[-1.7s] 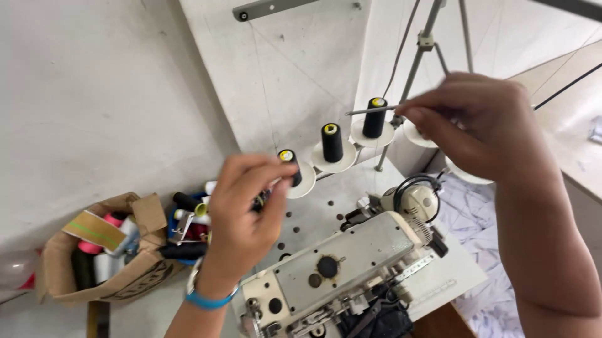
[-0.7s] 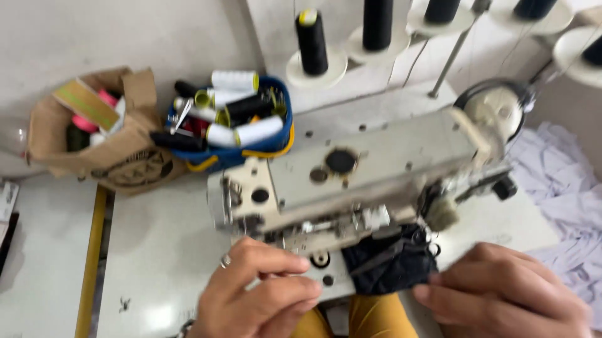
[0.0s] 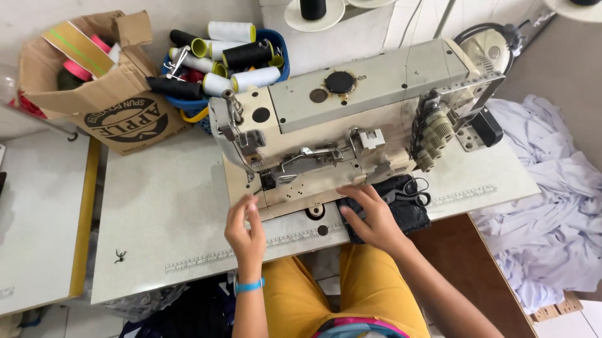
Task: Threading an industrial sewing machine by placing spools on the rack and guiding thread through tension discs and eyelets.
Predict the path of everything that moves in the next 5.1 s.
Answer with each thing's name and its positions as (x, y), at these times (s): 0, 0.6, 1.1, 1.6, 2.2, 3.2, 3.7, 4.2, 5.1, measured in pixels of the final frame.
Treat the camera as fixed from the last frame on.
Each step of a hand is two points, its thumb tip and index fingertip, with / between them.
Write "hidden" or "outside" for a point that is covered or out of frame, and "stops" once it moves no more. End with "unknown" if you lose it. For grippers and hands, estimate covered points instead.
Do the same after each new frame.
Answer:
left hand: (251, 206)/(254, 197) (234, 159)/(242, 160) (234, 158)/(243, 162) (236, 158)/(244, 159) (235, 157)/(244, 158) (237, 160)/(245, 161) (239, 162)/(246, 160) (236, 159)/(244, 159) (235, 159)/(240, 159)
right hand: (342, 209)/(339, 188) (325, 163)/(329, 166) (318, 161)/(325, 166) (331, 170)/(335, 177) (326, 169)/(330, 175) (332, 172)/(336, 174) (327, 164)/(333, 170) (328, 170)/(334, 177) (317, 159)/(326, 164)

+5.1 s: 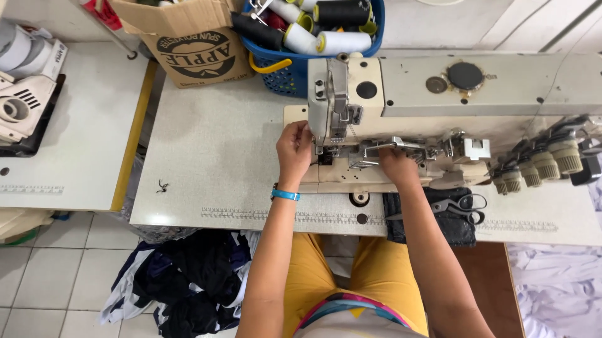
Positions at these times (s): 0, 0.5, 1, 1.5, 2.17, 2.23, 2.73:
left hand: (307, 125)/(312, 126) (274, 133)/(280, 127) outside outside unknown
right hand: (383, 146)/(387, 154) (375, 165)/(380, 177) outside outside unknown

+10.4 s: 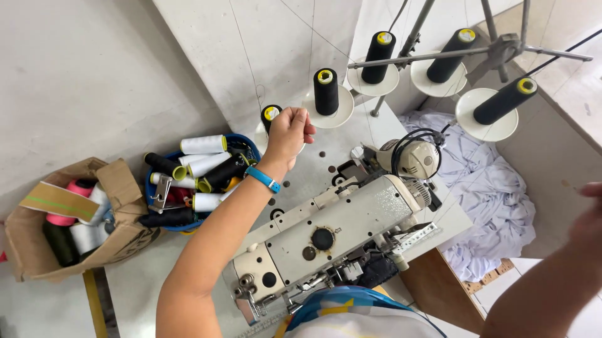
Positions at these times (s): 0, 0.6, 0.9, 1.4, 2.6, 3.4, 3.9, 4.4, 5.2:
black thread cone with yellow core: (325, 92) (325, 92) (325, 92) (325, 92) (351, 59) (336, 94) (343, 95) stops
thin black thread strand: (307, 105) (311, 22) outside (305, 96) (316, 96) (308, 97) (316, 100) (323, 98) (357, 19)
left hand: (303, 110)/(307, 119) (313, 22)/outside (331, 6)/(338, 10) (302, 106)/(308, 101) (315, 102)/(320, 99) (310, 104)/(309, 99) (313, 102)/(312, 98) (321, 100)/(324, 98) (360, 25)/(352, 27)
right hand: outside/(584, 189) (440, 163)/(437, 167) (441, 158)/(439, 163) (335, 101)/(339, 60) (355, 68)/(343, 33) (337, 101)/(319, 65) (327, 96)/(315, 100) (322, 92)/(322, 88) (359, 6)/(359, 6)

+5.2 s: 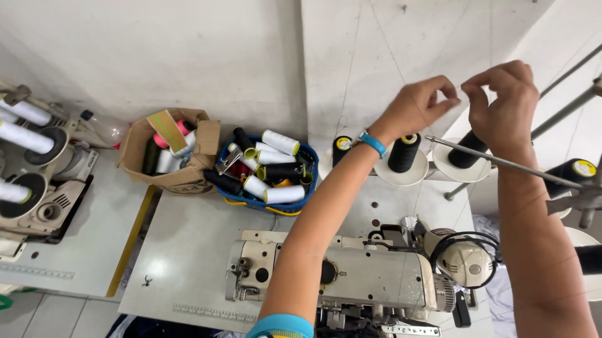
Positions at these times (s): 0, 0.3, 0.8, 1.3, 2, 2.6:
thin black thread strand: (461, 94) (452, 69) (460, 74) (450, 71) (442, 77) (437, 81)
left hand: (459, 100)/(452, 99) (442, 55)/(440, 65) (456, 76)/(456, 77) (446, 67)/(443, 73) (436, 68)/(440, 71) (436, 74)/(436, 82)
right hand: (470, 84)/(469, 84) (466, 81)/(466, 81) (467, 73)/(466, 74) (453, 81)/(469, 73) (458, 80)/(442, 75) (437, 78)/(441, 79)

